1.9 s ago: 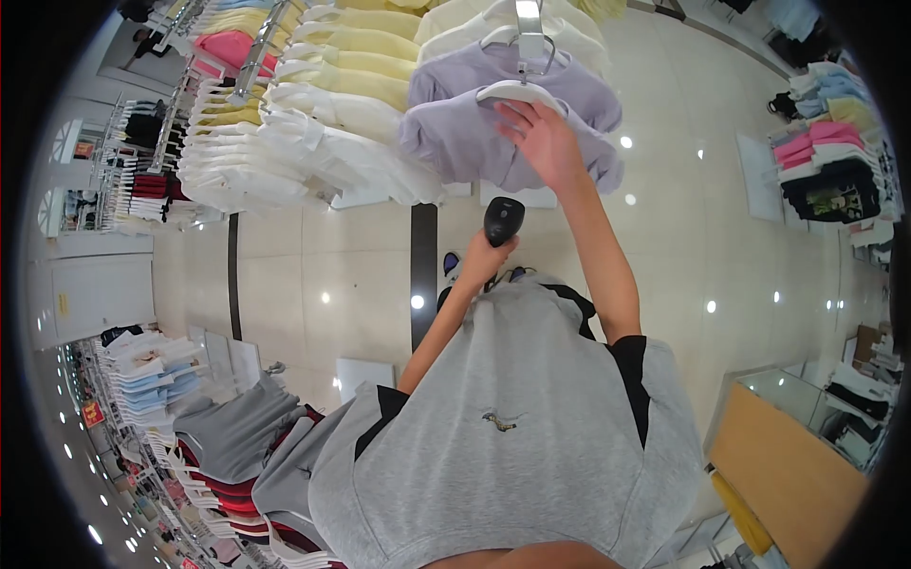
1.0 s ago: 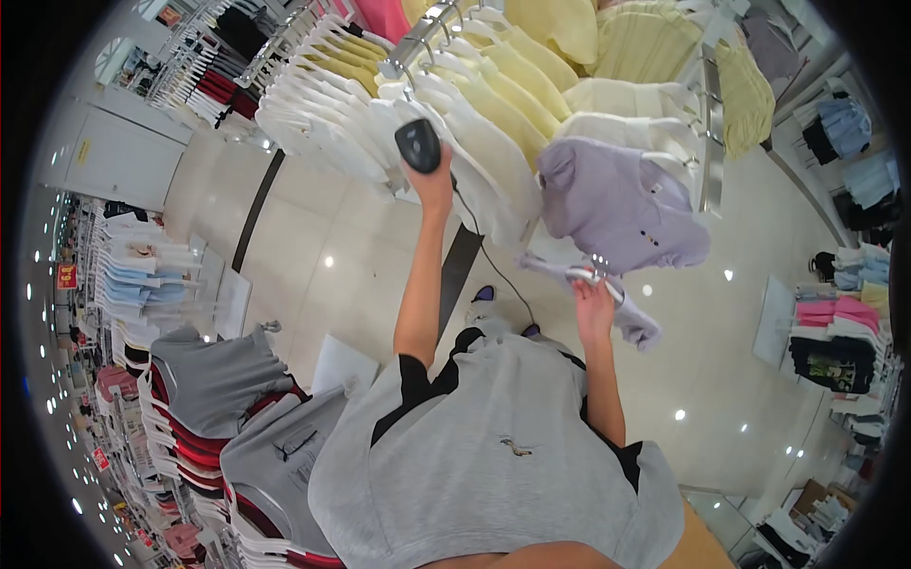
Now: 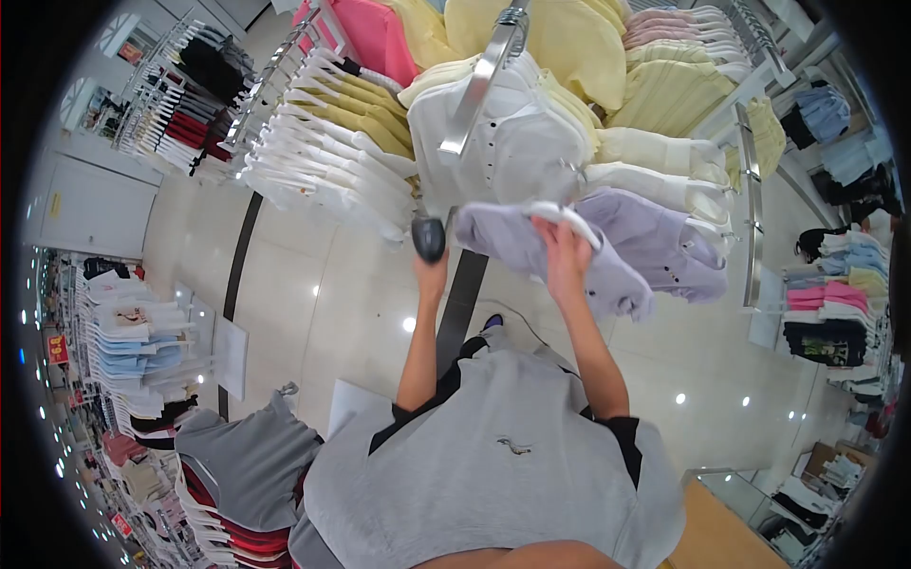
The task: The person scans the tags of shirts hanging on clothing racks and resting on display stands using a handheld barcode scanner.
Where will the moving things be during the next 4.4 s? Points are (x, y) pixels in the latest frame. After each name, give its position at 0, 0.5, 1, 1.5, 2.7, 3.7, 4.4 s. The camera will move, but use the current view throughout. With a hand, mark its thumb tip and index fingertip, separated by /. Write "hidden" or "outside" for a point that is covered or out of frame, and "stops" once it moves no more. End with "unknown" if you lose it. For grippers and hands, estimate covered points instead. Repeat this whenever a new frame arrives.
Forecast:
black handheld barcode scanner: (428, 238) (449, 272) (462, 266) (494, 266) (673, 287) (681, 326) (715, 376)
lilac shirt on hanger: (548, 253) (452, 211) (487, 217) (468, 223) stops
lilac shirt on hanger: (658, 245) (658, 245) (658, 245) (658, 245) (658, 245) (663, 276) (676, 289)
left hand: (449, 246)/(443, 243) (462, 279)/(456, 278) (481, 273)/(477, 271) (517, 284)/(515, 278) (616, 320)/(616, 316) (606, 336)/(599, 313) (637, 342)/(640, 340)
right hand: (564, 225)/(553, 214) (453, 224)/(449, 205) (460, 185)/(446, 166) (527, 303)/(530, 274) (666, 302)/(679, 282) (668, 350)/(670, 330) (702, 366)/(707, 359)

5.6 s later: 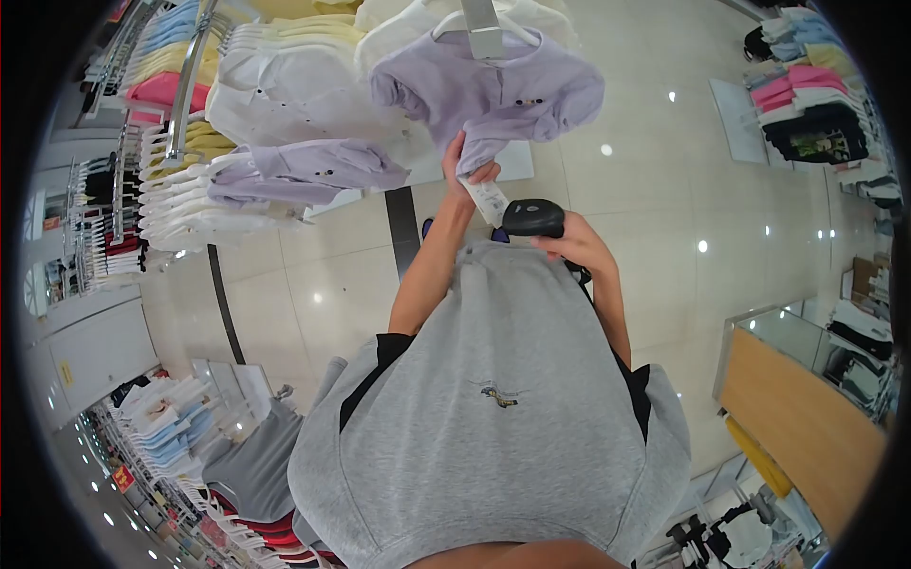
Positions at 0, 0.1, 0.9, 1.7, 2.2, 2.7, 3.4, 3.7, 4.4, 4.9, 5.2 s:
black handheld barcode scanner: (532, 219) (529, 214) (540, 201) (498, 211) (502, 210) (497, 212) (497, 214) (497, 214) (505, 205) (531, 188) (572, 155)
lilac shirt on hanger: (488, 97) (489, 99) (468, 78) (347, 198) (371, 186) (310, 160) (308, 153) (315, 157) (296, 131) stops
cream white shirt on hanger: (413, 31) (413, 31) (413, 31) (413, 31) (413, 31) (413, 31) (413, 31) (413, 31) (413, 31) (480, 49) (502, 96)
left hand: (458, 134)/(479, 141) (460, 134)/(482, 142) (473, 20)/(484, 9) (259, 194)/(277, 181) (290, 161)/(315, 159) (203, 147)/(218, 140) (197, 134)/(213, 131) (203, 126)/(222, 112) (385, 40)/(350, 22) (460, 6)/outside (476, 78)/(462, 80)
right hand: (537, 242)/(535, 230) (529, 236)/(528, 225) (537, 221)/(545, 206) (506, 225)/(510, 205) stops

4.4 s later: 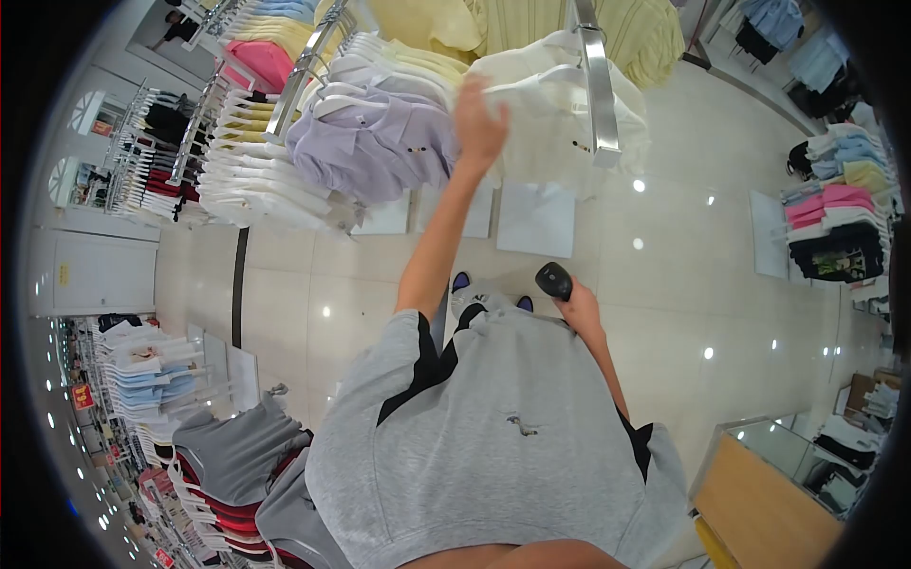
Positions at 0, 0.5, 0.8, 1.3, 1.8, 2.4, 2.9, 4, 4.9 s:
black handheld barcode scanner: (554, 282) (580, 272) (620, 250) (596, 259) (595, 299) (609, 309) (586, 297) (632, 229) (588, 327)
cream white shirt on hanger: (555, 128) (579, 145) (587, 192) (559, 232) (577, 231) (569, 221) stops
left hand: (500, 107)/(476, 78) (568, 96)/(550, 81) (567, 167)/(555, 165) (536, 282)/(534, 262) (574, 262)/(582, 251) (566, 237)/(568, 228) (560, 244)/(560, 229) (563, 142)/(555, 137) (547, 244)/(546, 236)
right hand: (557, 296)/(564, 283) (573, 288)/(583, 275) (608, 260)/(619, 250) (591, 276)/(595, 266) (594, 324)/(597, 291) (600, 325)/(611, 312) (585, 315)/(594, 303) (616, 232)/(616, 225) (580, 326)/(584, 328)

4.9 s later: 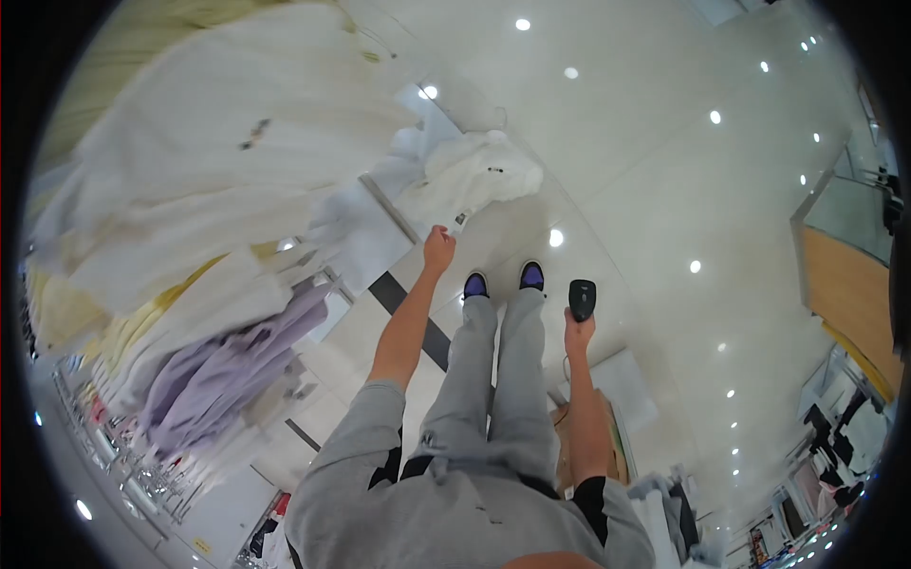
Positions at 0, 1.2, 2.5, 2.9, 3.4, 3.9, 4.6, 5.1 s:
black handheld barcode scanner: (581, 300) (568, 273) (433, 488) (385, 521) (270, 550) (293, 548) (369, 511) (422, 520)
cream white shirt on hanger: (473, 178) (480, 213) (334, 513) (304, 526) (279, 530) (234, 514) (210, 455) (210, 461)
left hand: (452, 237)/(444, 228) (451, 230)/(457, 211) (282, 546)/(269, 514) outside/(304, 559) (255, 537)/(246, 539) (181, 503)/(174, 501) (171, 466)/(165, 459) (174, 425)/(146, 422)
right hand: (569, 309)/(577, 304) (551, 278)/(551, 277) (417, 498)/(415, 480) (390, 527)/(363, 508) (295, 557)/(282, 551) (295, 538)/(286, 528) (369, 510)/(368, 507) (405, 518)/(405, 512)

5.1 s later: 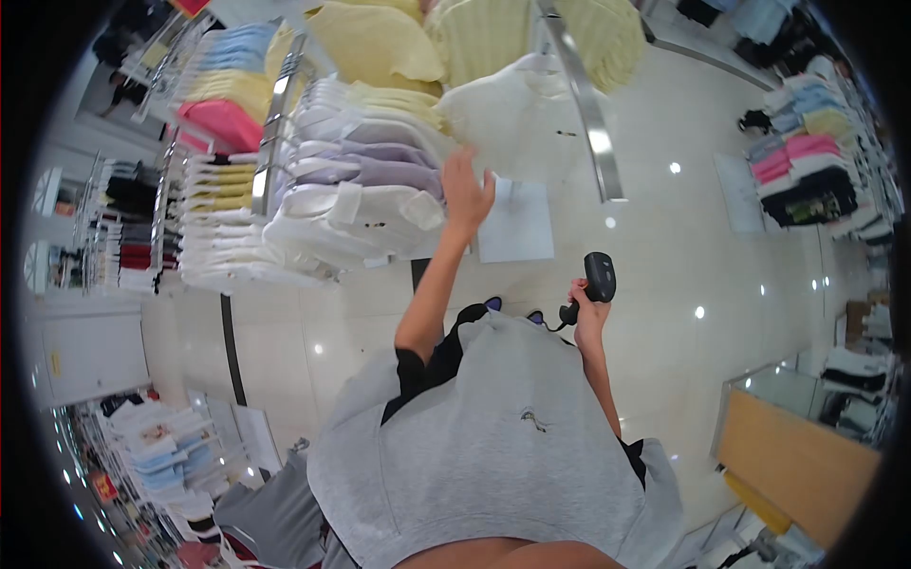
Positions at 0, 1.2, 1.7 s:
black handheld barcode scanner: (599, 277) (594, 275) (655, 300)
cream white shirt on hanger: (527, 121) (541, 255) (567, 255)
left hand: (485, 170)/(469, 149) (534, 230)/(525, 218) (578, 304)/(586, 277)
right hand: (575, 289)/(579, 284) (584, 295)/(586, 289) (627, 320)/(635, 285)

